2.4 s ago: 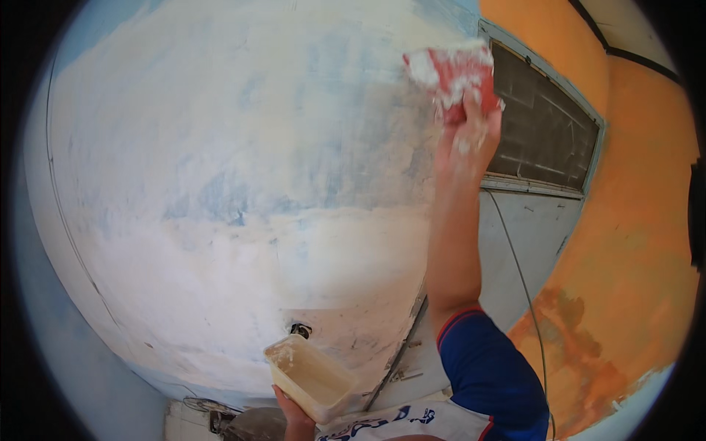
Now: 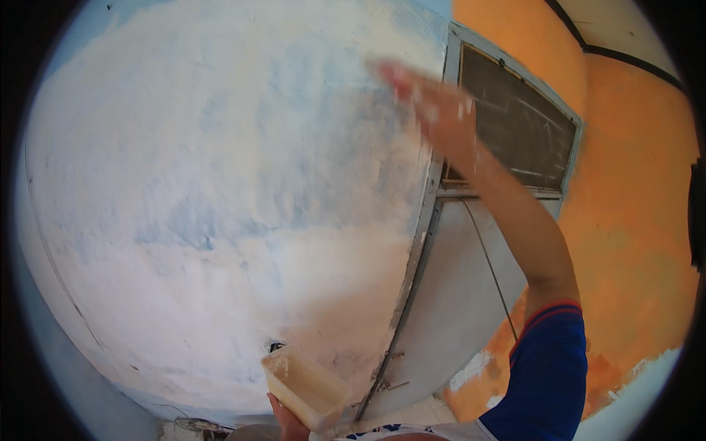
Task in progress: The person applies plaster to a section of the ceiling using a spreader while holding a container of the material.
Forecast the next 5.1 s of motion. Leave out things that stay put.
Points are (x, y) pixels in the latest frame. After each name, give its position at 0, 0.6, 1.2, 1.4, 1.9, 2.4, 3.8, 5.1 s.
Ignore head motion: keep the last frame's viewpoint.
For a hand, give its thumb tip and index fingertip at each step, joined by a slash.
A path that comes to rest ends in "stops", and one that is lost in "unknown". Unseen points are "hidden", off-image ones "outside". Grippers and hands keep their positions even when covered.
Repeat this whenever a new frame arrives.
red plastic plaster spreader: (394, 75) (377, 73) (416, 5) (381, 36) (386, 2) (411, 8) (362, 231) (422, 107)
cream rectangular plastic plaster tub: (306, 387) (317, 384) (330, 381) (319, 380) hidden hidden (322, 385) (324, 388)
right hand: (405, 92)/(389, 73) (402, 73)/(375, 58) (416, 21)/(403, 4) (399, 55)/(376, 41) (402, 16)/(389, 6) (405, 16)/(394, 1) (372, 253)/(357, 247) (427, 132)/(423, 108)

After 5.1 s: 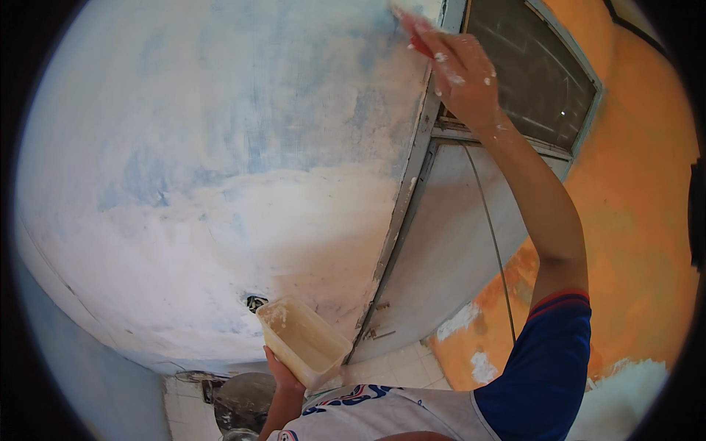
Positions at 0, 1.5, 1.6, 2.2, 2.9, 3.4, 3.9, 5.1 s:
red plastic plaster spreader: (417, 33) (356, 163) (368, 37) outside outside (307, 171) hidden (278, 347)
cream rectangular plastic plaster tub: (303, 342) (304, 339) (303, 341) (298, 342) (288, 341) (287, 341) (271, 319) (283, 356)
left hand: (265, 346)/(286, 330) (266, 345)/(286, 327) (264, 348)/(284, 330) (259, 353)/(277, 334) (250, 353)/(268, 333) (249, 353)/(268, 334) (232, 335)/(253, 315) (235, 361)/(250, 331)
right hand: (422, 64)/(417, 34) (380, 187)/(363, 168) (383, 64)/(372, 41) outside outside (332, 162)/(305, 152) (192, 87)/(207, 90) (288, 353)/(295, 353)

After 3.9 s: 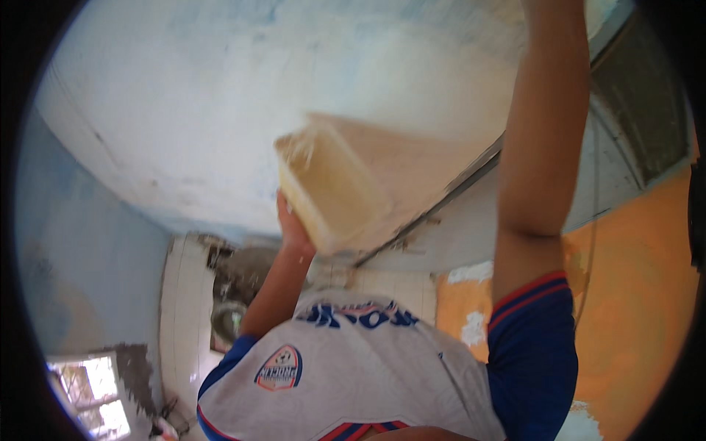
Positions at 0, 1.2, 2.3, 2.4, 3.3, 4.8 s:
red plastic plaster spreader: hidden (341, 211) (368, 198) (373, 194) (585, 68) (570, 68)
cream rectangular plastic plaster tub: (331, 185) (327, 229) (331, 225) (332, 223) (330, 210) (333, 215)
left hand: (280, 190)/(311, 175) (271, 221)/(300, 192) (271, 219)/(300, 191) (271, 218)/(300, 191) (279, 220)/(303, 197) (280, 217)/(309, 197)
right hand: outside (350, 221)/(359, 224) (386, 211)/(391, 201) (391, 208)/(395, 198) (581, 95)/(592, 92) (550, 95)/(559, 79)

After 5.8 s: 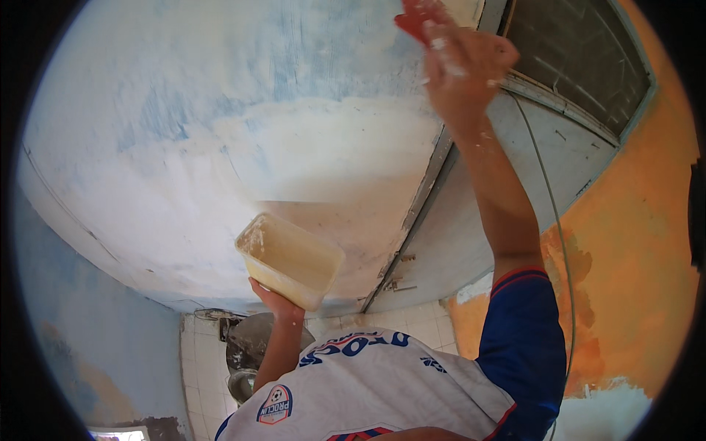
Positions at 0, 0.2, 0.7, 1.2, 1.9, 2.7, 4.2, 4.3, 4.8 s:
red plastic plaster spreader: (424, 15) (357, 123) (377, 131) (368, 144) (431, 83) (381, 147) (398, 37) (361, 97) (358, 92)
right hand: (417, 58)/(408, 35) (379, 133)/(362, 124) (395, 152)/(385, 142) (378, 168)/(368, 164) (416, 131)/(411, 118) (386, 164)/(379, 160) (406, 81)/(389, 65) (376, 118)/(361, 111) (375, 113)/(360, 104)

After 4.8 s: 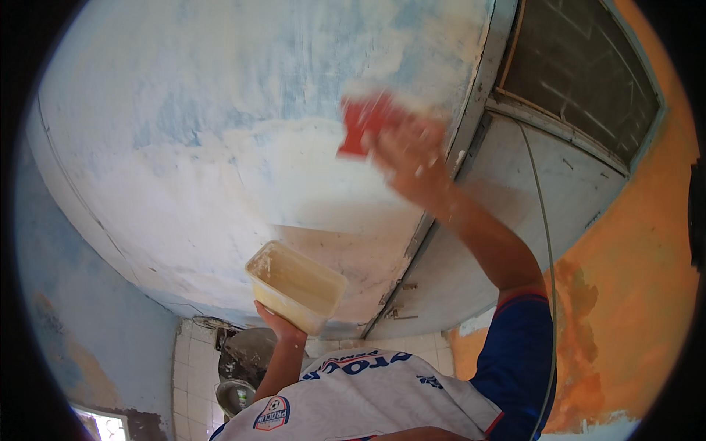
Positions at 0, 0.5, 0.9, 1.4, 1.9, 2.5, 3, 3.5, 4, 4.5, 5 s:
red plastic plaster spreader: (368, 119) (389, 102) (405, 69) (412, 57) (415, 67) (442, 85) (483, 35) (457, 143) (439, 147) (532, 80) (534, 16)
right hand: (386, 141)/(370, 131) (403, 128)/(387, 117) (415, 109)/(400, 93) (422, 99)/(407, 88) (429, 111)/(415, 91) (447, 128)/(441, 107) (484, 87)/(481, 61) (456, 189)/(463, 171) (442, 181)/(444, 168) (524, 113)/(534, 116) (529, 43)/(547, 51)

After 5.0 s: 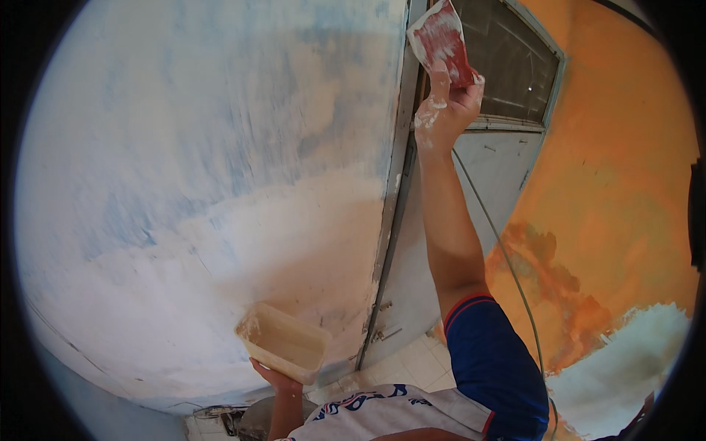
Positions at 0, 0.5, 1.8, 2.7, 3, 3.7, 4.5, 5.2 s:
red plastic plaster spreader: (440, 40) (433, 50) (404, 170) (377, 196) (366, 159) (401, 143) (377, 154) (371, 201)
right hand: (439, 64)/(454, 65) (431, 73)/(443, 75) (409, 188)/(409, 191) (382, 215)/(382, 205) (380, 190)/(376, 174) (415, 152)/(419, 144) (394, 182)/(389, 165) (384, 222)/(372, 205)

